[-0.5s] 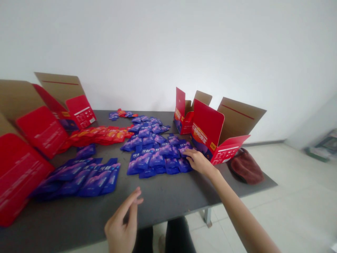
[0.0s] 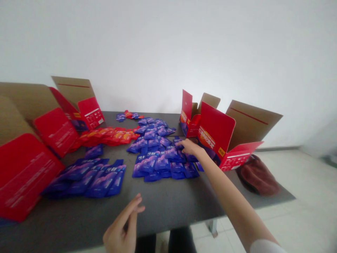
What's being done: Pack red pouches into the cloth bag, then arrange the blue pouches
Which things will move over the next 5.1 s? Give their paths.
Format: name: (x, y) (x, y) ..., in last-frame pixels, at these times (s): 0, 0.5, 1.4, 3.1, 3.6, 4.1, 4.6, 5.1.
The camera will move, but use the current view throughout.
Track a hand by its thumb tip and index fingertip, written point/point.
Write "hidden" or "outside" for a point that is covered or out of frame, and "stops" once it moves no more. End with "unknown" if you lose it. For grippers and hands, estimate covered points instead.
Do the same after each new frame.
left hand: (136, 209)/(139, 198) (137, 209)/(140, 199) (135, 210)/(139, 200) (122, 216)/(126, 211) unknown
right hand: (184, 149)/(176, 145) (185, 151)/(179, 149) (177, 150)/(175, 148) (140, 117)/(135, 113) (149, 134)/(151, 131) (131, 149)/(131, 146) (62, 183)/(75, 165) (98, 160)/(95, 161)

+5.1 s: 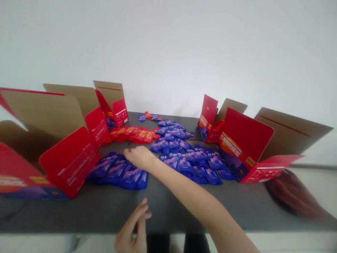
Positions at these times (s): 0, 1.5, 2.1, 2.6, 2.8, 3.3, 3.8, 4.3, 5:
blue pouch: (132, 177) (130, 174) (142, 175) stops
left hand: (145, 213)/(147, 207) (137, 212)/(139, 205) (137, 211)/(136, 202) (147, 208)/(147, 198) (151, 207)/(151, 198) (161, 180)/(165, 168) (169, 171)/(176, 165) stops
right hand: (131, 156)/(128, 156) (117, 196)/(127, 175) (145, 188)/(144, 185) (191, 157)/(182, 152) (187, 171)/(181, 165) (181, 164)/(178, 155) (188, 169)/(186, 168) (195, 169)/(190, 168) (181, 163)/(178, 160)

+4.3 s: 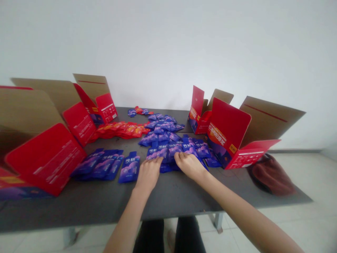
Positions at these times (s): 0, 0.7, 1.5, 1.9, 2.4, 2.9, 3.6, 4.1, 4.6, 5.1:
left hand: (158, 163)/(163, 158) (158, 163)/(162, 159) (176, 159)/(178, 154) (176, 159)/(178, 153) (193, 156)/(195, 150) (196, 162)/(196, 161) (195, 160)/(198, 155) (169, 163)/(169, 155) (170, 163)/(171, 155) (169, 155)/(171, 149)
right hand: (181, 159)/(177, 158) (168, 155)/(166, 152) (192, 162)/(188, 155) (191, 164)/(188, 155) (196, 143)/(188, 139) (195, 146)/(190, 140) (205, 138)/(199, 135) (191, 146)/(186, 142) (188, 162)/(184, 157) (177, 159)/(177, 149)

